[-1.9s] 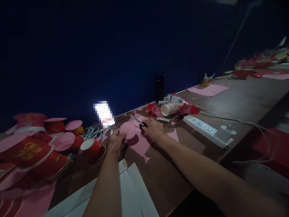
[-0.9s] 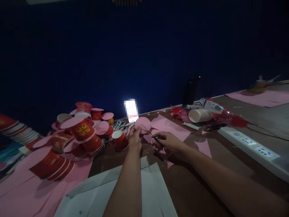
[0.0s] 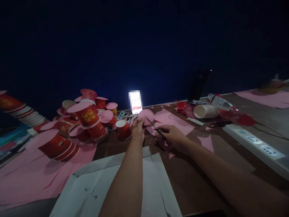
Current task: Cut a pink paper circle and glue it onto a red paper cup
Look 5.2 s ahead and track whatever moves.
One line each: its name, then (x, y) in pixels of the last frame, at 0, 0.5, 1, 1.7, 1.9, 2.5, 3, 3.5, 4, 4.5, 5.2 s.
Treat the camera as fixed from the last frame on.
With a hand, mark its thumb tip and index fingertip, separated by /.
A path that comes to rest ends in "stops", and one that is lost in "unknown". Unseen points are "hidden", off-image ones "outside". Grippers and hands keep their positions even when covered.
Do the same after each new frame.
pink paper circle: (146, 118) (145, 117) (145, 118) (145, 118) (145, 117) (144, 118) (144, 118) (144, 117) (140, 113) (166, 145) (168, 147)
black-handled scissors: (156, 128) (156, 130) (156, 131) (155, 130) (155, 129) (157, 130) (164, 125) (175, 117) (177, 119) (174, 114) (174, 114)
left hand: (145, 117)/(142, 117) (144, 117)/(141, 117) (144, 117)/(141, 118) (143, 116)/(141, 118) (144, 117)/(141, 118) (144, 118)/(141, 119) (143, 118)/(141, 118) (144, 118)/(141, 118) (140, 115)/(136, 118) (164, 142)/(165, 144) (164, 142)/(165, 145)
right hand: (155, 133)/(154, 129) (156, 133)/(154, 130) (155, 134)/(154, 130) (155, 134)/(154, 130) (156, 133)/(154, 129) (158, 134)/(156, 131) (166, 127)/(165, 124) (178, 122)/(178, 114) (182, 122)/(179, 121) (169, 123)/(167, 119) (163, 128)/(163, 121)

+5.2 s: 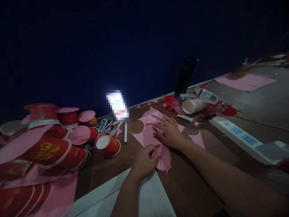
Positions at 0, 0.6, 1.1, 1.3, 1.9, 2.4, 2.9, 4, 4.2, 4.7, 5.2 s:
pink paper circle: (163, 158) (155, 146) (154, 144) (154, 144) (155, 145) (152, 141) (148, 144) (150, 142) stops
small white glue bottle: (185, 118) (185, 118) (185, 118) (185, 118) (185, 118) (185, 118) (183, 115) (160, 135) (160, 133) (158, 135) (155, 135)
left hand: (158, 153)/(159, 156) (151, 143)/(151, 144) (149, 142)/(146, 135) (151, 145)/(147, 133) (159, 152)/(156, 137) (153, 144)/(155, 142) (151, 142)/(151, 141) (152, 140)/(151, 142) (151, 138)/(150, 139) (149, 139)/(150, 135) (148, 138)/(150, 138)
right hand: (155, 134)/(153, 126) (160, 127)/(155, 125) (155, 134)/(151, 126) (155, 135)/(153, 127) (155, 131)/(153, 127) (158, 128)/(156, 123) (186, 122)/(183, 115) (160, 141)/(160, 138) (159, 139)/(160, 136) (156, 141)/(156, 138) (153, 141)/(152, 136)

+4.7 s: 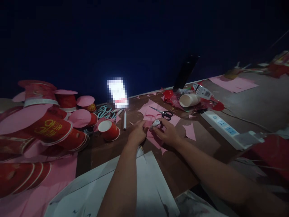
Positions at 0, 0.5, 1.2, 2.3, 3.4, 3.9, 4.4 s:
small white glue bottle: (156, 124) (153, 124) (152, 126) (154, 125) (153, 124) (154, 129) (182, 112)
right hand: (155, 128)/(155, 125) (152, 128)/(151, 124) (153, 131)/(151, 127) (153, 129)/(152, 125) (153, 129)/(152, 125) (155, 135)/(156, 133) (182, 108)/(182, 107)

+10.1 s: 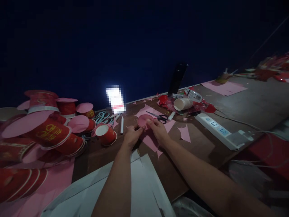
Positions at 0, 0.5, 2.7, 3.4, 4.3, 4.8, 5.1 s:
pink paper circle: (145, 122) (147, 122) (138, 118) (142, 127) (142, 119) stops
right hand: (149, 120)/(149, 126) (148, 121)/(148, 126) (151, 121)/(152, 120) (149, 120)/(147, 123) (146, 124)/(147, 121) (143, 126)/(145, 122) (143, 127)/(144, 123)

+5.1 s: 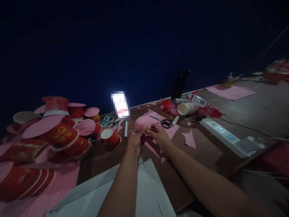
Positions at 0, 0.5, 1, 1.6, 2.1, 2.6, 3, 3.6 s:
pink paper circle: (143, 124) (143, 126) (144, 126) (144, 125) (141, 124) (139, 128) (138, 131) (138, 131)
left hand: (147, 128)/(145, 125) (143, 126)/(141, 130) unknown

